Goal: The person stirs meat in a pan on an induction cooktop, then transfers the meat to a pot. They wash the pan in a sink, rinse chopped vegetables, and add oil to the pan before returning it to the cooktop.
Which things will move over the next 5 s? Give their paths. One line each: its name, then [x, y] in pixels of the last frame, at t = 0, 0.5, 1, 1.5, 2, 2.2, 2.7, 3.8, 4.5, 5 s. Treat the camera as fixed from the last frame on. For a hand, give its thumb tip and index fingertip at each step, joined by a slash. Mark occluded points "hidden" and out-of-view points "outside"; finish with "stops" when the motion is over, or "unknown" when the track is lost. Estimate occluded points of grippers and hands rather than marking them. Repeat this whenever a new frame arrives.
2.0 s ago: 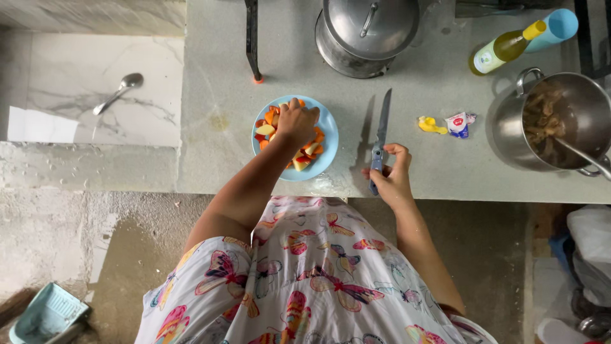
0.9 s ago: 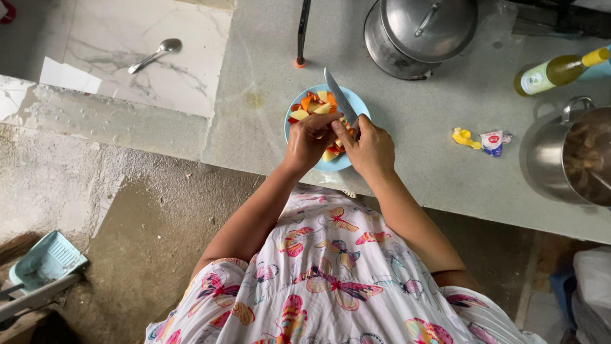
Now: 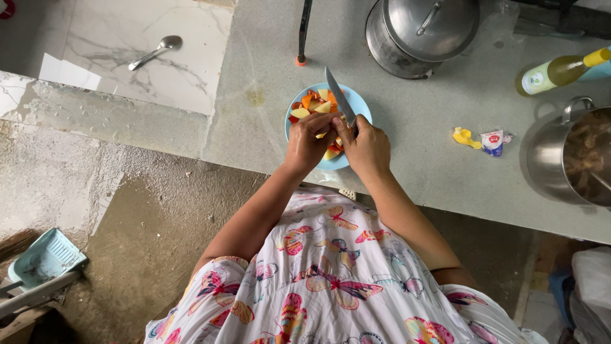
knife with blue handle: [348, 113] [355, 115] [343, 125] [399, 131] [438, 127] [475, 107] [590, 25] [496, 47] [375, 106] [379, 118]
glass bottle of yellow oil: [555, 74] [555, 74] [555, 74] [555, 74] [555, 74] [555, 74] outside [410, 137] [356, 142] [356, 142]
small yellow bottle cap: [602, 54] [602, 54] [602, 54] [602, 54] [602, 54] [602, 54] outside [393, 131] [360, 132] [360, 132]
clear plastic bag: [498, 27] [498, 27] [498, 27] [498, 27] [498, 27] [498, 27] [498, 27] [509, 10] [340, 54] [342, 100]
left hand: [336, 129]/[340, 114] [344, 127]/[342, 114] [346, 136]/[351, 137] [220, 72]/[211, 61] [308, 142]/[299, 122] [346, 157]/[340, 139] [395, 154]/[388, 138] [370, 149]/[353, 125] [366, 152]/[339, 111] [315, 101]/[311, 93]
right hand: [334, 122]/[352, 135] [351, 120]/[359, 138] [356, 136]/[356, 144] [379, 135]/[392, 132] [426, 136]/[432, 135] [464, 120]/[476, 115] [557, 42]/[579, 40] [495, 31]/[494, 12] [368, 100]/[353, 86] [384, 119]/[379, 99]

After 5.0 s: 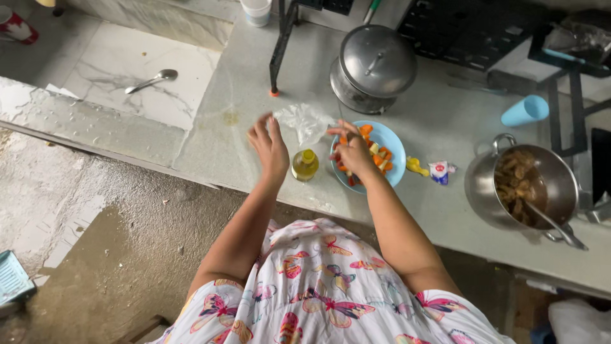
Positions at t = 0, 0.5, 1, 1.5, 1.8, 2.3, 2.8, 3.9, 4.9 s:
knife with blue handle: [338, 141] [327, 134] [315, 125] [302, 116] [296, 118] [327, 115] [330, 125] [317, 83] [287, 115]
glass bottle of yellow oil: [305, 164] [305, 164] [305, 164] [290, 132] [294, 132] [295, 128] [294, 126] [297, 133] [298, 137]
small yellow bottle cap: [308, 155] [308, 155] [308, 155] [295, 127] [299, 127] [300, 123] [297, 122] [300, 127] [305, 132]
clear plastic bag: [305, 122] [291, 90] stops
thin yellow seal strip: hidden hidden hidden hidden hidden hidden hidden [306, 91] [296, 79]
left hand: [278, 121]/[277, 114] outside unknown

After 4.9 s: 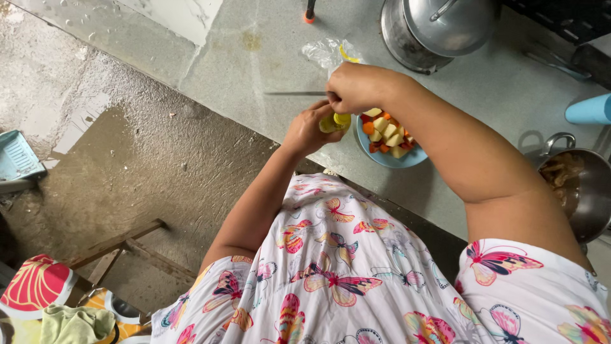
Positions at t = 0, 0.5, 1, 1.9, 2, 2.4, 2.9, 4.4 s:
knife with blue handle: [327, 94] [386, 89] [378, 72] [356, 101] [358, 102] [396, 82] [422, 147] [427, 140]
glass bottle of yellow oil: [333, 122] [330, 118] [336, 117] [343, 118] [345, 118] [347, 118] [338, 114] [344, 107]
small yellow bottle cap: [342, 118] [338, 112] [342, 111] [351, 112] [353, 114] [354, 113] [347, 106] [353, 100]
left hand: [343, 134]/[341, 108] [338, 131]/[341, 103] [339, 105]/[342, 102] [334, 110]/[337, 102] [335, 119]/[344, 97] [362, 135]/[356, 106] [340, 132]/[354, 97] [350, 123]/[353, 89]
right hand: [341, 105]/[341, 107] [366, 89]/[365, 91] [355, 75]/[359, 72] [343, 122]/[347, 106] [346, 124]/[347, 103] [375, 95]/[380, 75] [387, 143]/[377, 121] [388, 129]/[380, 111]

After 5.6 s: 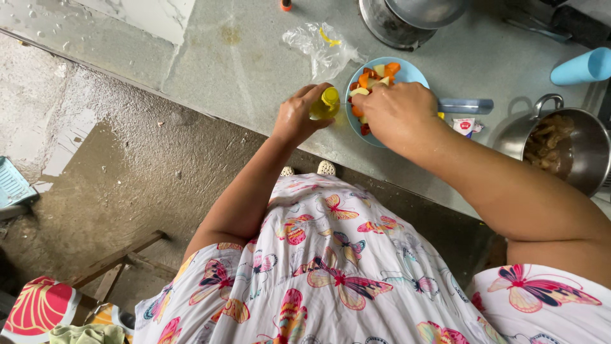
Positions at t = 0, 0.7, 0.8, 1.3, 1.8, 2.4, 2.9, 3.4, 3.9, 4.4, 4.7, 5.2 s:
knife with blue handle: [415, 105] [406, 116] [405, 113] [363, 116] [360, 138] [449, 76] [471, 90] stops
glass bottle of yellow oil: [325, 104] [321, 103] [322, 104] [319, 104] [319, 102] [315, 100] [313, 105] [313, 110] stops
small yellow bottle cap: [330, 96] [327, 94] [328, 95] [327, 94] [326, 92] [320, 92] [319, 99] [320, 103] stops
thin yellow seal strip: [328, 38] [328, 38] [328, 38] [328, 38] [328, 38] [328, 38] [328, 38] [328, 38] [328, 38] [328, 38] [328, 38] [326, 58]
yellow plastic seal wrapper: hidden hidden hidden hidden hidden hidden hidden hidden [321, 110] [335, 101] [337, 127] [321, 49]
left hand: [331, 121]/[329, 85] [328, 121]/[325, 84] [327, 122]/[326, 85] [328, 122]/[326, 84] [328, 120]/[325, 84] [330, 120]/[315, 83] [312, 109]/[310, 103] [307, 99]/[307, 94] [329, 121]/[323, 99] [328, 121]/[323, 93] stops
right hand: [376, 116]/[364, 105] [376, 116]/[360, 108] [372, 114]/[358, 107] [356, 119]/[350, 110] [348, 127]/[335, 126] [435, 80]/[435, 63] [356, 97]/[350, 74] [318, 115]/[313, 92] [315, 92]/[320, 90] [336, 107]/[342, 111] [346, 118]/[352, 117] [330, 42]/[330, 43]

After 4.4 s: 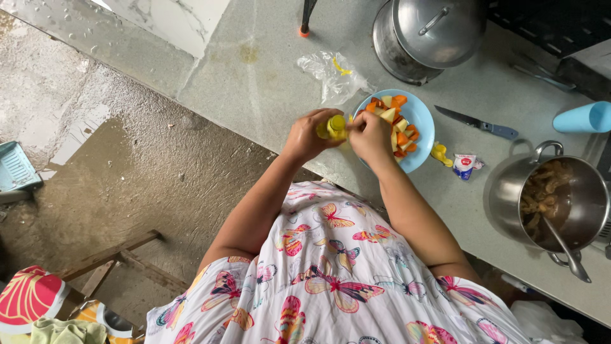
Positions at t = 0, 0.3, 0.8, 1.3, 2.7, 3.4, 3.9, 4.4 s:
glass bottle of yellow oil: [330, 127] [332, 127] [331, 127] [337, 130] outside outside outside outside
clear plastic bag: [333, 75] [333, 75] [333, 75] [340, 81] outside hidden hidden hidden
thin yellow seal strip: [340, 67] [340, 67] [341, 81] [342, 90] outside hidden hidden hidden
yellow plastic seal wrapper: [349, 121] [349, 147] [341, 71] [349, 87] outside hidden hidden hidden
left hand: [341, 140]/[339, 112] [342, 141]/[340, 113] [343, 142]/[340, 113] [348, 144]/[345, 113] outside outside outside outside
right hand: [349, 126]/[354, 131] [357, 138]/[363, 138] [350, 65]/[350, 65] [361, 72]/[355, 72] outside outside outside outside

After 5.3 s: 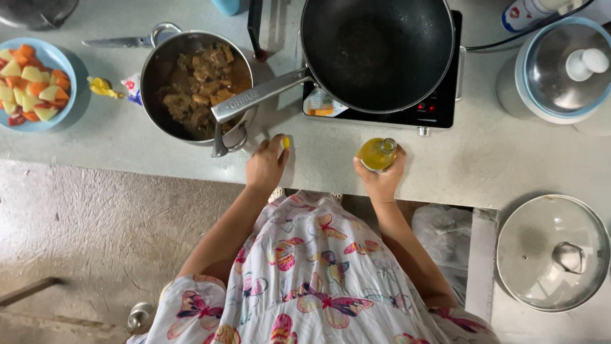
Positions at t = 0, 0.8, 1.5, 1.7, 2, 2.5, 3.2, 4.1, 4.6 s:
glass bottle of yellow oil: [378, 154] [394, 150] [407, 148] stops
small yellow bottle cap: [285, 142] [301, 138] stops
left hand: [288, 151]/[282, 135] [312, 159]/[306, 136] [291, 120]/[272, 99] [290, 118]/[273, 98] [283, 120]/[267, 102] [276, 118]/[260, 98] [286, 121]/[269, 95] [332, 109]/[315, 85] [355, 114]/[344, 91]
right hand: [355, 161]/[387, 147] [369, 155]/[403, 146] [369, 239]/[374, 245] [373, 230]/[380, 235] [400, 190]/[405, 197] [400, 191]/[406, 199] [408, 188]/[413, 192] outside outside

